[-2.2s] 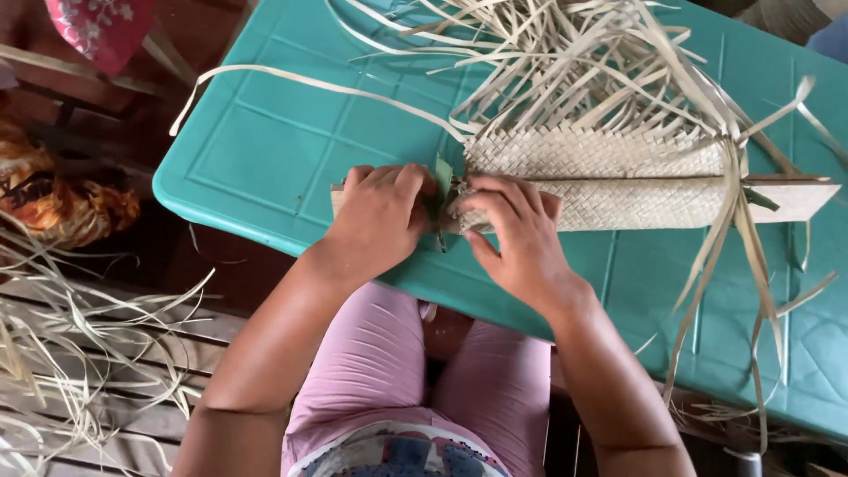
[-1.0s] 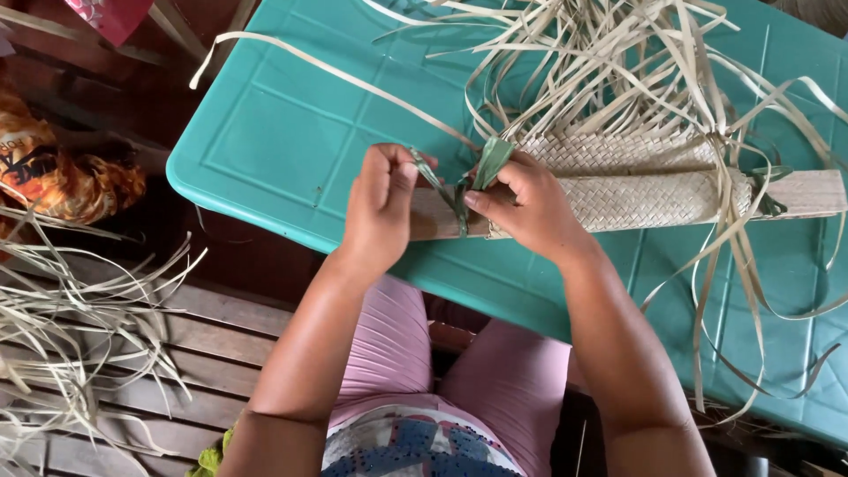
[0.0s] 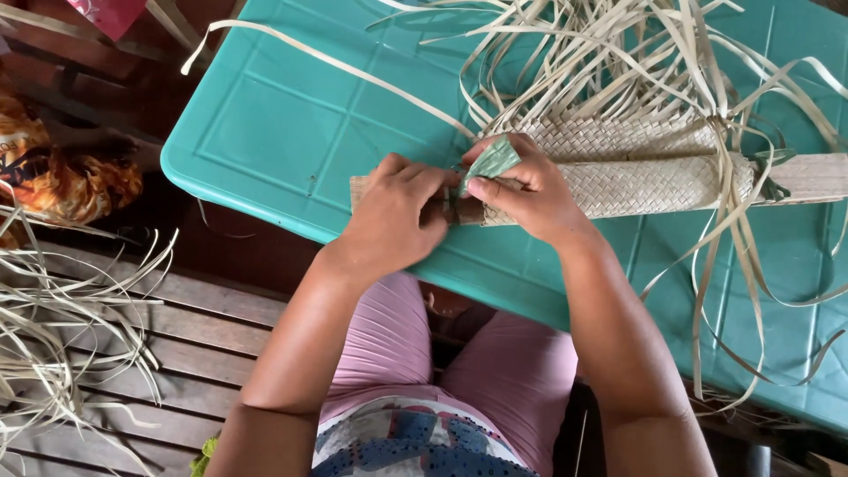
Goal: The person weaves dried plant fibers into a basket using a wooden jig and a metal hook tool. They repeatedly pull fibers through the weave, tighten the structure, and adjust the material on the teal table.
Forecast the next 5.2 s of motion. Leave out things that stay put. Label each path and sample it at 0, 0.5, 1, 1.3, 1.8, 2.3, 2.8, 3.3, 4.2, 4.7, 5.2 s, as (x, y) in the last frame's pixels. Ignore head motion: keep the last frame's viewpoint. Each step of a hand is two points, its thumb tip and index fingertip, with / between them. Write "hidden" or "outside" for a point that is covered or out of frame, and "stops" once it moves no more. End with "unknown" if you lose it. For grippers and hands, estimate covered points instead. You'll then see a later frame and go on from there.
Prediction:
woven fiber basket piece: (623, 166) (623, 168) (628, 166) (628, 167) (623, 165) (622, 168) (602, 168) (602, 168) (562, 157) (528, 163) (528, 163)
pale wooden slat: (607, 188) (609, 189) (608, 190) (605, 191) (597, 189) (601, 191) (602, 191) (597, 191) (530, 181) (530, 191) (530, 191)
green leaf tie: (464, 186) (473, 186) (476, 206) (470, 174) (470, 177) (473, 171) (469, 203) (521, 243) (699, 266) (655, 297) (788, 289)
left hand: (441, 209)/(454, 181) (478, 164)/(481, 162) (479, 167)/(491, 159) (446, 184)/(451, 160) (456, 176)/(450, 182) (457, 175)/(466, 188) (455, 190)/(466, 152) (467, 235)/(474, 180) (449, 202)/(433, 147) (774, 168)/(781, 116) (759, 113)/(763, 99)
right hand: (468, 189)/(468, 182) (454, 209)/(484, 196) (462, 205)/(483, 202) (448, 202)/(466, 181) (482, 188)/(482, 172) (460, 212)/(477, 197) (472, 256)/(480, 256) (550, 279)/(554, 280) (769, 292)/(775, 297) (690, 323)/(690, 319) outside

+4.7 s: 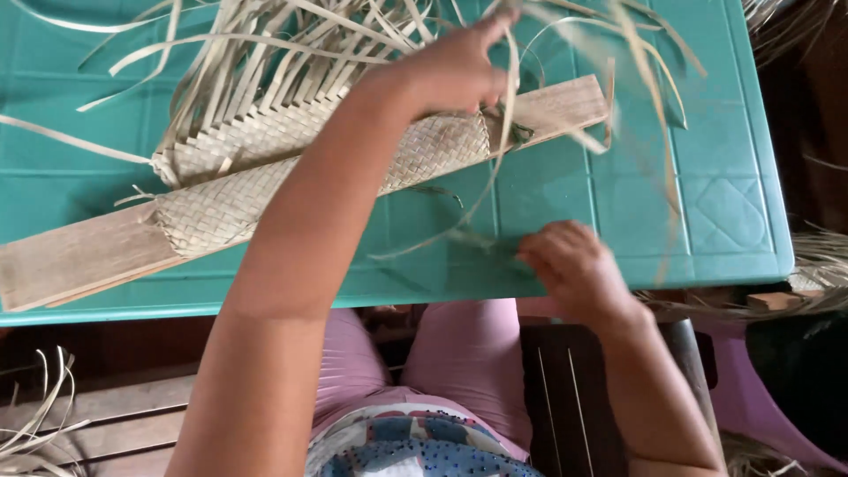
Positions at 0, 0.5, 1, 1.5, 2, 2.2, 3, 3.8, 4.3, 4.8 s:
woven fiber basket piece: (285, 170) (285, 170) (308, 166) (305, 169) (305, 174) (304, 171) stops
green leaf tie: (484, 241) (612, 178) (590, 174) stops
green leaf tie: (510, 129) (510, 129) (505, 102) (506, 106) (504, 107) (504, 103) (523, 100) (514, 111) (512, 120) (516, 125)
left hand: (510, 79)/(507, 20) (469, 29)/(473, 12) (472, 97)/(498, 56) (480, 108)/(490, 103) (503, 121)/(492, 118) (495, 105)/(488, 107) (485, 119)/(508, 99) (479, 107)/(495, 97) (510, 139)/(498, 121) (507, 101)/(489, 122)
right hand: (525, 253)/(525, 248) (667, 147)/(645, 124) (513, 98)/(505, 94) (513, 112)/(513, 103) (510, 106)/(507, 107) (511, 115)/(518, 96) (561, 64)/(563, 67) (551, 92)/(534, 100) (521, 135)/(513, 127) (518, 135)/(524, 137)

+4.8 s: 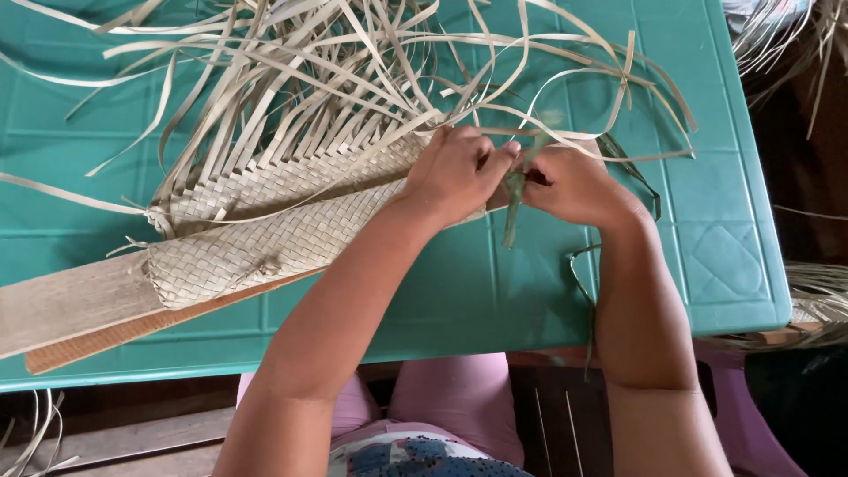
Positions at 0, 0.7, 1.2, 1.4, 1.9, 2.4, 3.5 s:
woven fiber basket piece: (305, 209) (303, 210) (303, 207) (308, 208) (316, 198) (329, 196) (349, 182)
pale wooden slat: (298, 240) (297, 241) (301, 238) (304, 237) (303, 233) (333, 220) (333, 211)
green leaf tie: (517, 179) (517, 161) (508, 219) (528, 227) (507, 252) stops
left hand: (508, 154)/(491, 172) (498, 164)/(495, 159) (485, 141)/(483, 145) (492, 121)/(492, 115) (381, 257)/(380, 228) (299, 304)/(294, 282) (325, 240)/(322, 187)
right hand: (519, 185)/(525, 187) (517, 190)/(527, 190) (573, 237)/(547, 230) (517, 197)/(515, 161) (565, 151)/(543, 140) (452, 203)/(433, 167) (396, 276)/(375, 242)

